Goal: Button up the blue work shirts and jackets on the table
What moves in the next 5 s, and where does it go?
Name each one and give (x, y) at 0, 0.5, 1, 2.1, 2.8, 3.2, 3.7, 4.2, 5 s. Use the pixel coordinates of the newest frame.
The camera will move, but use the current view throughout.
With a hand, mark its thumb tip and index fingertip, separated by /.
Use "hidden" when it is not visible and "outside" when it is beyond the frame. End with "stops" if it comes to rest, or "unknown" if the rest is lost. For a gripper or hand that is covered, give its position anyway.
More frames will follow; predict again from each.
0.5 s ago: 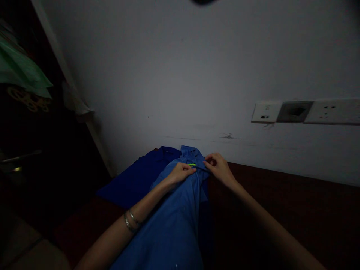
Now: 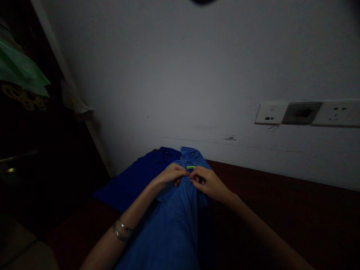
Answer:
light blue work shirt: (174, 214) (173, 215) (173, 217) (173, 219) (173, 219) (174, 218) (173, 219) (174, 220) (179, 226)
left hand: (190, 173)/(185, 179) (190, 170)/(184, 177) (191, 170)/(186, 177) (192, 171)/(189, 178) (187, 181)/(189, 178) (189, 184)/(193, 180) (190, 184)/(193, 182) (186, 181)/(185, 179) (198, 184)/(194, 189)
right hand: (193, 180)/(191, 181) (190, 180)/(188, 178) (192, 180)/(190, 180) (193, 178)/(191, 164) (195, 183)/(194, 183) (195, 182)/(196, 184) (192, 183)/(191, 184) (195, 182)/(192, 185) (209, 159)/(209, 159)

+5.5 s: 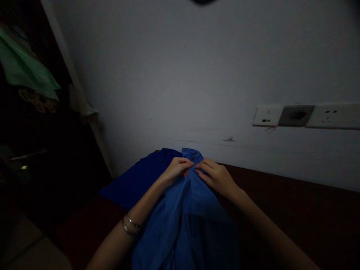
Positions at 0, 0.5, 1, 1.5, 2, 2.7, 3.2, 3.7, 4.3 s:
left hand: (195, 164)/(191, 169) (195, 165)/(192, 170) (194, 164)/(191, 168) (191, 165)/(192, 170) (192, 173)/(196, 170) (190, 172)/(194, 171) (190, 173)/(195, 172) (183, 172)/(191, 172) (194, 178)/(196, 175)
right hand: (198, 172)/(195, 170) (197, 174)/(194, 171) (197, 174)/(195, 173) (197, 170)/(195, 172) (199, 172)/(197, 174) (198, 174)/(198, 175) (199, 174)/(191, 163) (200, 177)/(194, 176) (202, 175)/(199, 177)

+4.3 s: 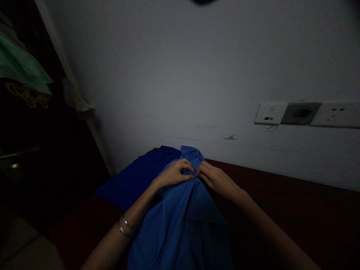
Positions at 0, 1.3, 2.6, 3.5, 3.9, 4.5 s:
left hand: (193, 178)/(196, 175) (193, 177)/(198, 175) (194, 176)/(196, 174) (190, 168)/(188, 167) (189, 170)/(191, 173) (190, 167)/(189, 171)
right hand: (202, 175)/(199, 177) (197, 177)/(196, 178) (195, 175)/(196, 174) (196, 173)/(192, 171) (195, 174)/(194, 171) (197, 175)/(195, 174)

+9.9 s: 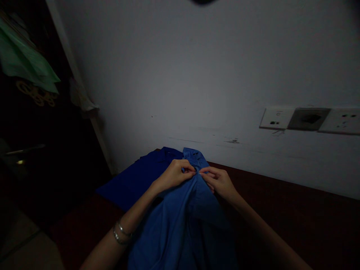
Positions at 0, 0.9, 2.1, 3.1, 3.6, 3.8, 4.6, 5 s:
left hand: (194, 173)/(197, 176) (182, 164)/(185, 166) (204, 183)/(202, 184) (199, 169)/(196, 171) stops
right hand: (200, 174)/(198, 176) (207, 167)/(206, 171) (212, 160)/(211, 165) (200, 180)/(199, 178) (201, 179)/(201, 178) (201, 179)/(202, 179) stops

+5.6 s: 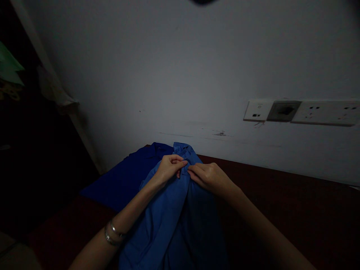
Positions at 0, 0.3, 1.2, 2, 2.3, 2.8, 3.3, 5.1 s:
light blue work shirt: (175, 209) (174, 210) (175, 209) (175, 209) (175, 209) (176, 209) (176, 210) (177, 202)
left hand: (189, 162)/(185, 164) (191, 164)/(187, 166) (190, 162)/(186, 164) (189, 162)/(186, 165) (191, 163)/(189, 166) (186, 164)/(187, 163) (187, 168)/(189, 168) (182, 159)/(176, 157)
right hand: (191, 173)/(191, 173) (192, 171)/(192, 172) (192, 171)/(192, 172) (191, 172)/(191, 171) (192, 172)/(192, 172) (195, 166)/(193, 167) (193, 169)/(192, 162) (220, 169)/(214, 170)

